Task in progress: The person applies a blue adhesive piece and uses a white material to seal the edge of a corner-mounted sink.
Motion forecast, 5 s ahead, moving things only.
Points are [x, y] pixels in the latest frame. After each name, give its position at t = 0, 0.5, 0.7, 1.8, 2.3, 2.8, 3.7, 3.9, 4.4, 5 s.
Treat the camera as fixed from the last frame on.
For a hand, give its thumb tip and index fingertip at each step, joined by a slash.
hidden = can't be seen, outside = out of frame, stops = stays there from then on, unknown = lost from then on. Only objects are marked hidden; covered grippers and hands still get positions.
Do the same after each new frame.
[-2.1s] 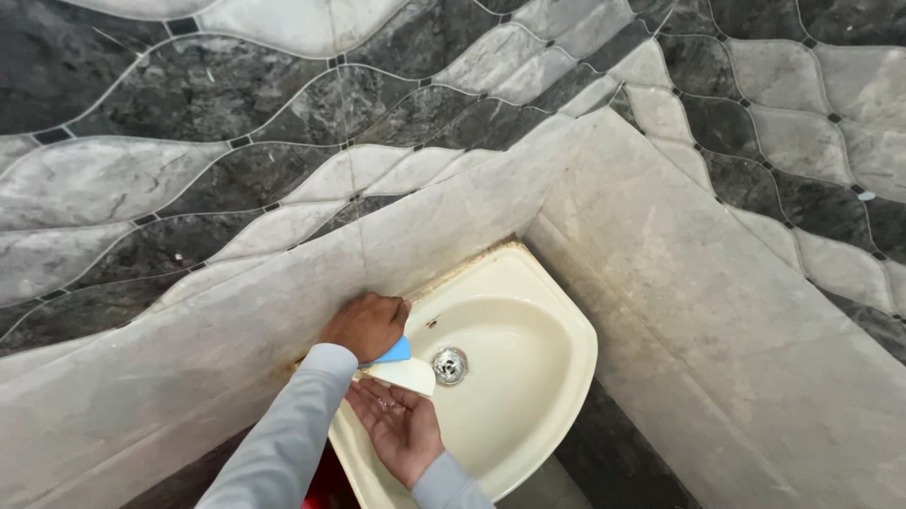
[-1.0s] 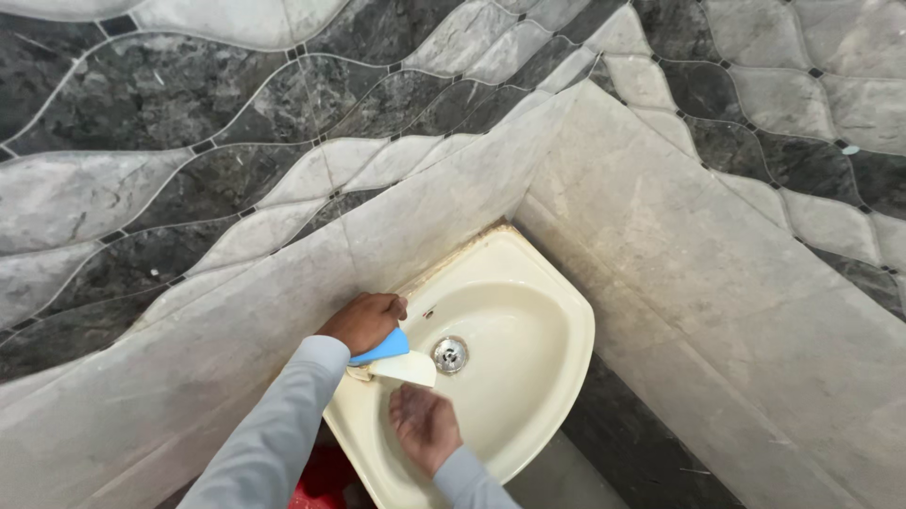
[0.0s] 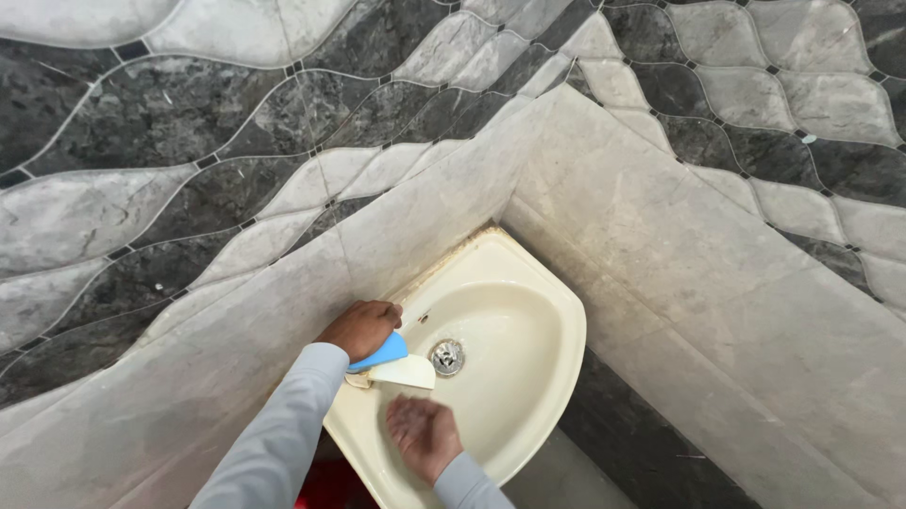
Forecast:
blue faucet lever handle: [386, 349] [389, 352] [386, 356] [384, 350] [388, 352] [384, 354] [398, 332] [394, 334] [388, 341] [389, 341]
left hand: [396, 308]/[395, 326] [393, 322]/[394, 328] [393, 324]/[394, 326] [391, 311]/[391, 323] [394, 310]/[391, 325] [390, 313]/[387, 326] [405, 289]/[399, 296] [400, 288]/[393, 302] [392, 293]/[386, 306] [394, 298]/[387, 312]
right hand: [415, 397]/[398, 390] [357, 395]/[341, 389] [353, 402]/[343, 390] [429, 361]/[405, 359] [455, 466]/[451, 446] [498, 419]/[505, 395] [513, 376]/[521, 345] [478, 424]/[481, 398] [463, 408]/[464, 368] [426, 433]/[428, 391]

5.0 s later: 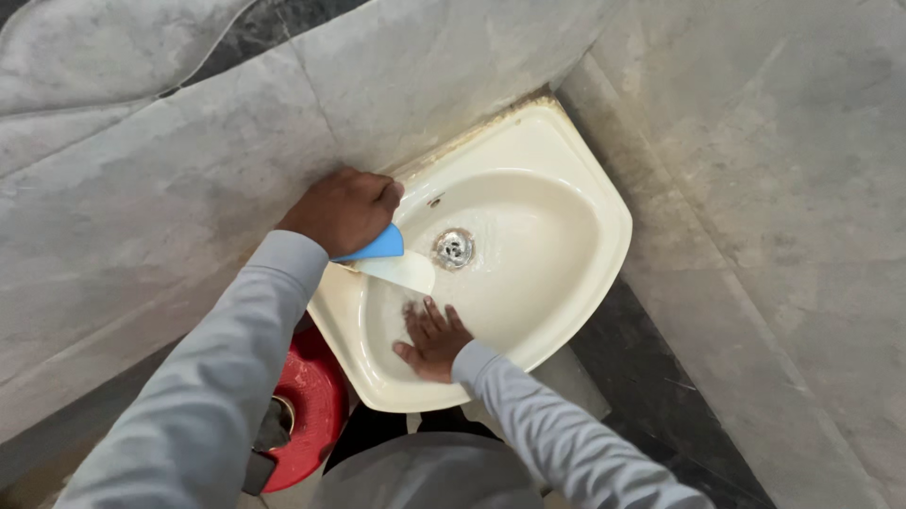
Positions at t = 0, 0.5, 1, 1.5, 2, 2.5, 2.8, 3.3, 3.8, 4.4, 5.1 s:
left hand: [395, 191]/[387, 206] [394, 193]/[384, 216] [394, 196]/[388, 213] [389, 200]/[383, 215] [391, 190]/[384, 211] [391, 196]/[386, 209] [389, 193]/[382, 211] [391, 191]/[384, 212] [391, 191]/[383, 212] [428, 228]/[388, 237] [422, 237]/[393, 239]
right hand: [415, 342]/[428, 298] [426, 321]/[435, 282] [403, 355]/[408, 316] [385, 333]/[394, 303] [488, 298]/[503, 253] [415, 325]/[419, 295] [412, 269]/[392, 271] [443, 244]/[418, 239] [427, 266]/[409, 262] [504, 221]/[486, 214] [432, 269]/[413, 267]

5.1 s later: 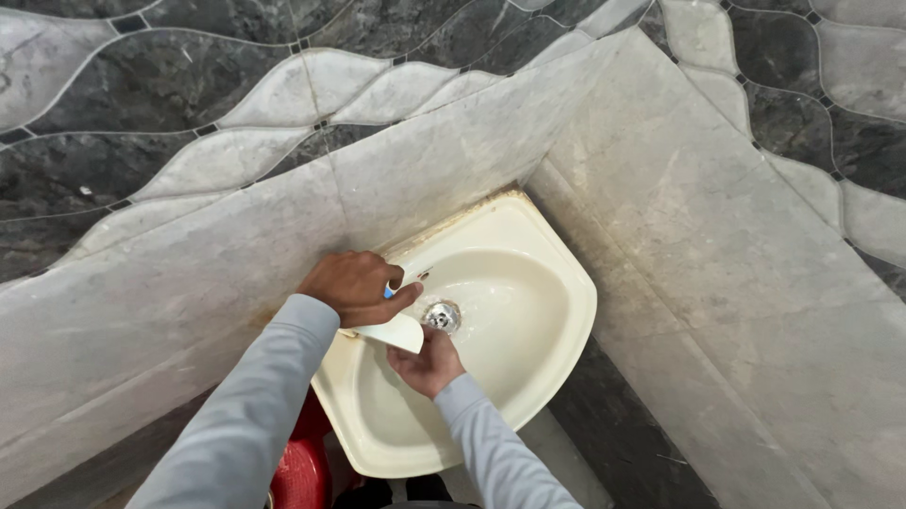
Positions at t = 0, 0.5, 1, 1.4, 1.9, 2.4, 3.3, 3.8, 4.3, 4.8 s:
blue faucet lever handle: [386, 291] [388, 290] [390, 293] [392, 291] [392, 294] [392, 297] hidden hidden [356, 303] [356, 303]
left hand: [416, 290]/[389, 294] [404, 295]/[382, 300] [404, 296]/[381, 298] [401, 297]/[373, 300] [399, 297]/[378, 301] [400, 298]/[378, 303] [407, 318]/[377, 324] [396, 298]/[378, 306] [448, 398]/[460, 346] [423, 385]/[418, 348]
right hand: [419, 324]/[402, 322] [473, 290]/[463, 286] [416, 316]/[397, 319] [423, 314]/[411, 311] [569, 307]/[542, 303] [418, 347]/[401, 342] [502, 284]/[492, 278] [458, 345]/[448, 329] [457, 375]/[460, 331] [458, 379]/[462, 345]

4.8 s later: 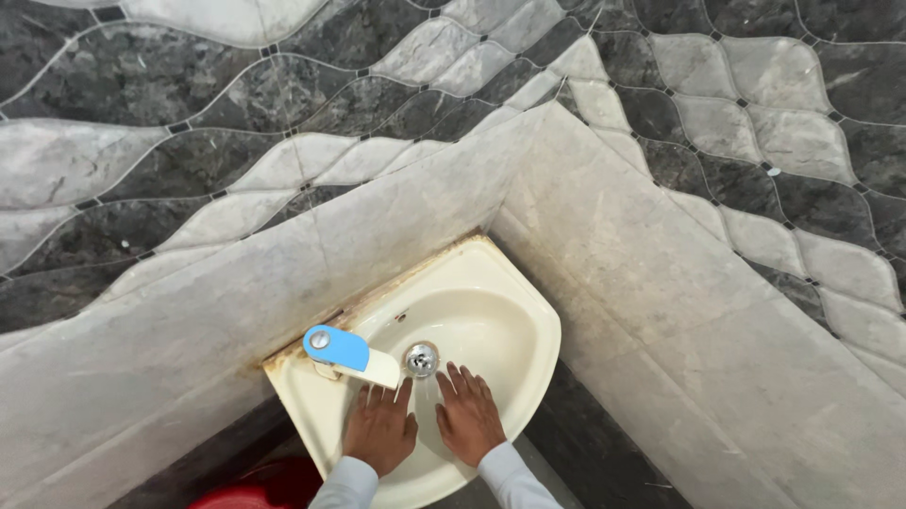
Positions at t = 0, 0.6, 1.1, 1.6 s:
left hand: [408, 423]/[401, 386] [402, 431]/[389, 411] [399, 433]/[380, 429] [399, 434]/[380, 429]
right hand: [441, 412]/[442, 379] [443, 422]/[447, 406] [445, 422]/[447, 423] [445, 422]/[448, 423]

